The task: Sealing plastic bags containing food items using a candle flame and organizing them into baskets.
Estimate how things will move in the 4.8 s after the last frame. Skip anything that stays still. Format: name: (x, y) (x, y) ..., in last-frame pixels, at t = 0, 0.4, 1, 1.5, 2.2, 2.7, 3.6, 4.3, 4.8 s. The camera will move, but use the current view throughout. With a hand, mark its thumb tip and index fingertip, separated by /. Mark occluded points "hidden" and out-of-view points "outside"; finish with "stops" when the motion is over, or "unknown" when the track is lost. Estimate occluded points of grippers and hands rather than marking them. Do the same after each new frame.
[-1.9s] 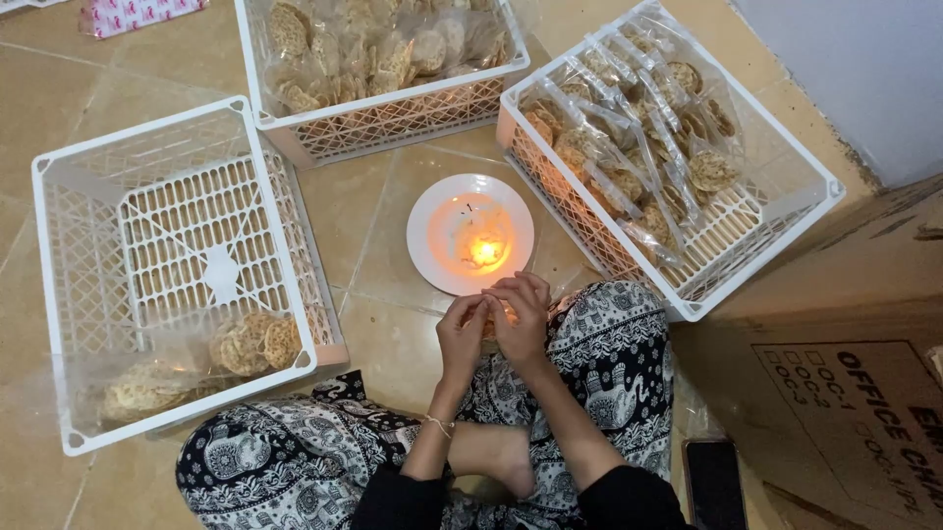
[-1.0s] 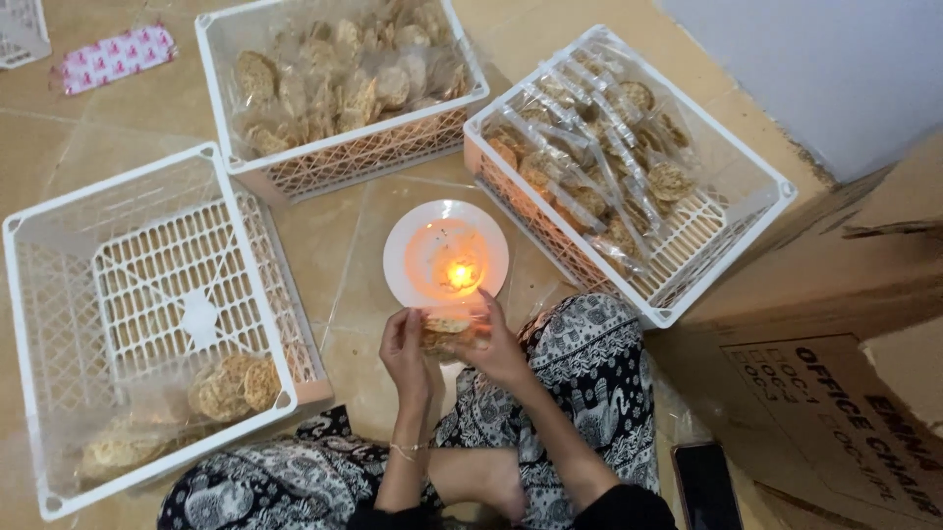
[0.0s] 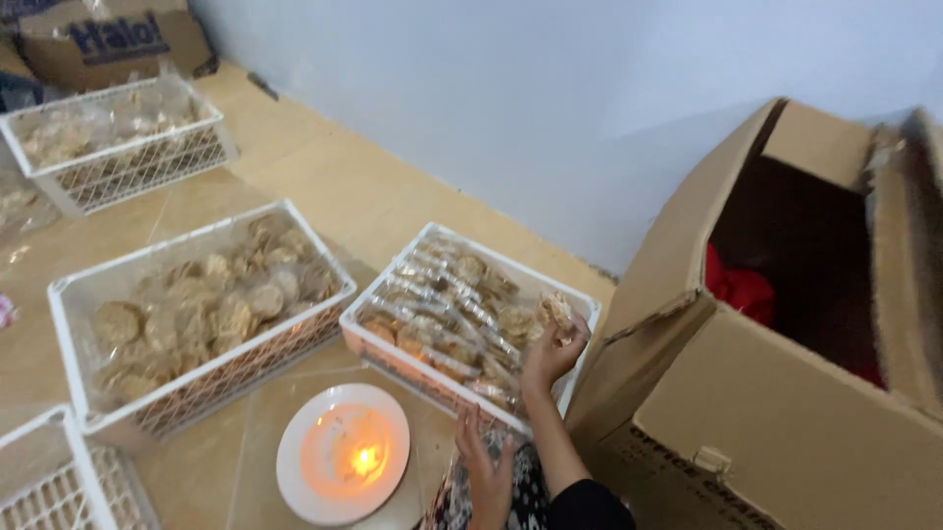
clear plastic bag of round crackers: (556, 312) (525, 317) (512, 324) stops
left hand: (507, 430)/(477, 404) (528, 430)/(499, 395) (523, 429)/(497, 396) (522, 431)/(498, 397) (514, 429)/(489, 400) outside/(426, 518) outside outside outside
right hand: (558, 325)/(571, 315) (552, 310)/(556, 304) (536, 318)/(536, 312) (533, 318)/(528, 310) (559, 316)/(565, 310) (423, 429)/(420, 404) outside outside outside

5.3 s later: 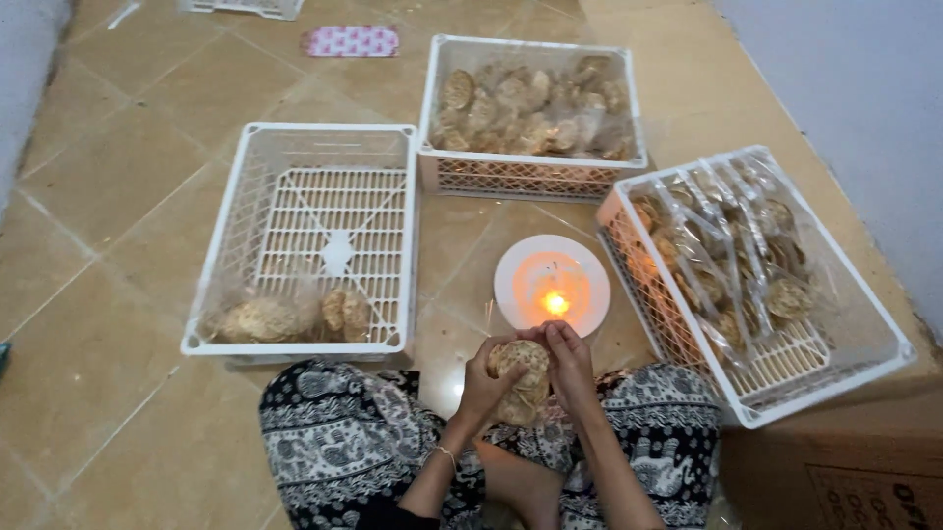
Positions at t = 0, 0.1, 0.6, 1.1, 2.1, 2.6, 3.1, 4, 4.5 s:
left hand: (532, 367)/(516, 338) (533, 363)/(517, 349) (523, 348)/(504, 335) (518, 345)/(513, 345) (502, 345)/(499, 345) (500, 349)/(504, 350) (512, 355)/(509, 334) (504, 352)/(504, 339) (505, 342)/(506, 340)
right hand: (551, 325)/(540, 328) (558, 329)/(540, 327) (537, 340)/(527, 339) (532, 346)/(532, 333) (563, 349)/(576, 321) (560, 353)/(552, 342) (549, 359)/(553, 340) (553, 357)/(550, 350) (559, 355)/(551, 349)

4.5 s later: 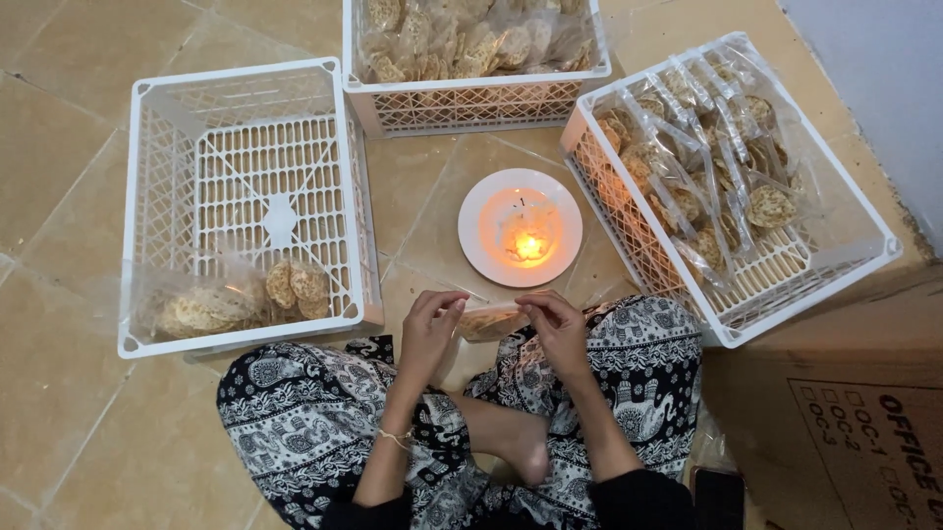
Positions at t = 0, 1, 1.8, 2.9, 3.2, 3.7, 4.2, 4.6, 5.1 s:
left hand: (463, 302)/(466, 298) (496, 302)/(496, 317) (498, 299)/(501, 306) (504, 301)/(499, 305) (509, 303)/(508, 302) (507, 303)/(510, 302) (472, 289)/(464, 278) (473, 280)/(475, 281) (470, 277)/(470, 280)
right hand: (525, 306)/(516, 300) (513, 316)/(510, 300) (511, 316)/(511, 299) (517, 304)/(513, 297) (516, 304)/(514, 295) (519, 301)/(514, 296) (531, 289)/(524, 288) stops

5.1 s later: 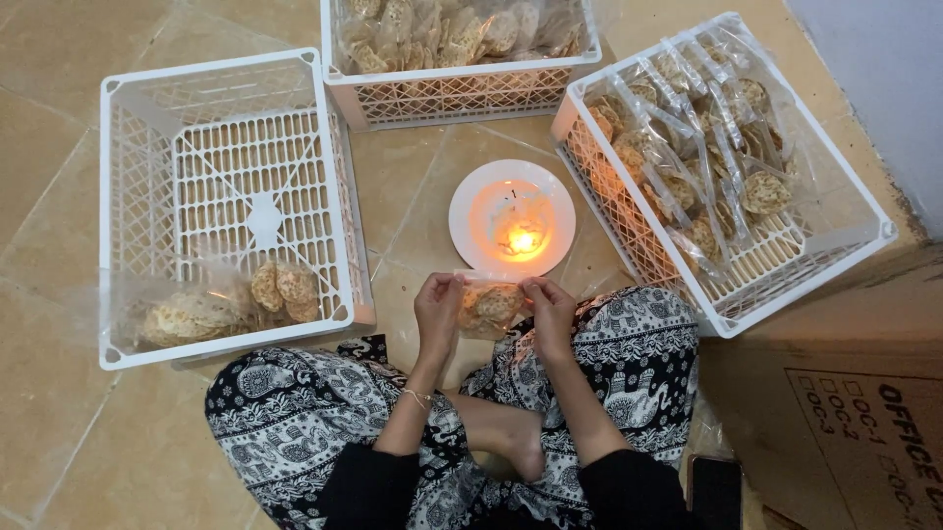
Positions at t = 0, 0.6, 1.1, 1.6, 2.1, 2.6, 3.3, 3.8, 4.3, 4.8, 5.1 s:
left hand: (462, 277)/(463, 280) (462, 272)/(465, 278) (464, 274)/(465, 276) (462, 275)/(462, 278) (467, 268)/(465, 273) (474, 256)/(473, 262) (471, 251)/(470, 254) (471, 248)/(471, 251) stops
right hand: (521, 282)/(517, 280) (524, 274)/(519, 274) (522, 270)/(517, 271) (522, 271)/(515, 272) (524, 269)/(519, 272) (526, 262)/(527, 264) (521, 259)/(540, 261) (520, 260)/(537, 260) (526, 270)/(535, 266) stops

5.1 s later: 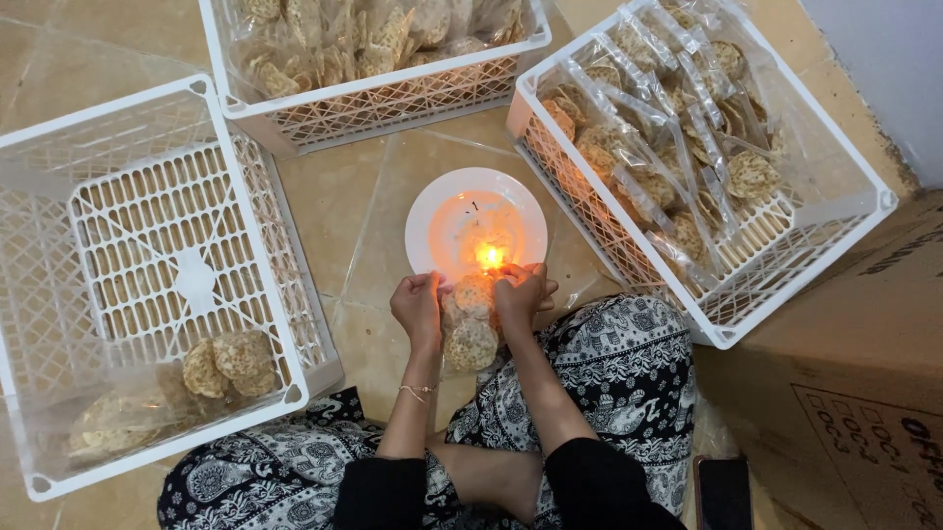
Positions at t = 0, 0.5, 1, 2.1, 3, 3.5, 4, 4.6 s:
clear plastic bag of round crackers: (470, 321) (472, 321) (476, 321) (474, 320) (473, 317) (476, 329) (479, 340) (478, 351)
left hand: (437, 276)/(439, 279) (443, 276)/(444, 278) (447, 275)/(448, 277) (444, 276)/(445, 278) (439, 280)/(436, 284) (441, 287)/(439, 290) (442, 305)/(441, 306) (443, 317)/(442, 320)
right hand: (502, 290)/(508, 280) (508, 291)/(512, 284) (516, 284)/(514, 280) (510, 276)/(515, 277) (494, 276)/(509, 280) (512, 290)/(521, 264) (509, 303)/(515, 278) (512, 319)/(503, 299)

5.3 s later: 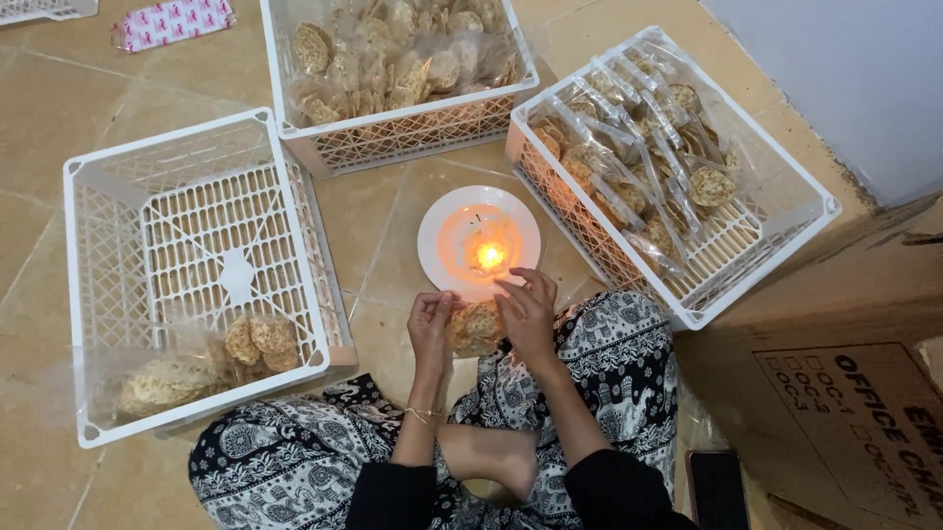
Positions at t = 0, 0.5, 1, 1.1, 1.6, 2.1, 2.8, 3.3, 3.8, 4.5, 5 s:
left hand: (449, 295)/(446, 297) (451, 295)/(448, 297) (448, 294)/(445, 297) (447, 293)/(444, 296) (448, 283)/(444, 285) (456, 274)/(453, 278) (456, 272)/(455, 275) (456, 269)/(455, 272) (456, 268)/(455, 271) (458, 268)/(457, 270) (464, 266)/(462, 269)
right hand: (496, 297)/(492, 282) (502, 293)/(512, 261) (508, 291)/(521, 263) (512, 286)/(524, 261) (504, 285)/(501, 288) (510, 282)/(507, 282) (509, 277)/(503, 279) (506, 273)/(504, 276) (506, 272)/(503, 276) (513, 275)/(512, 276) (517, 274)/(514, 274)

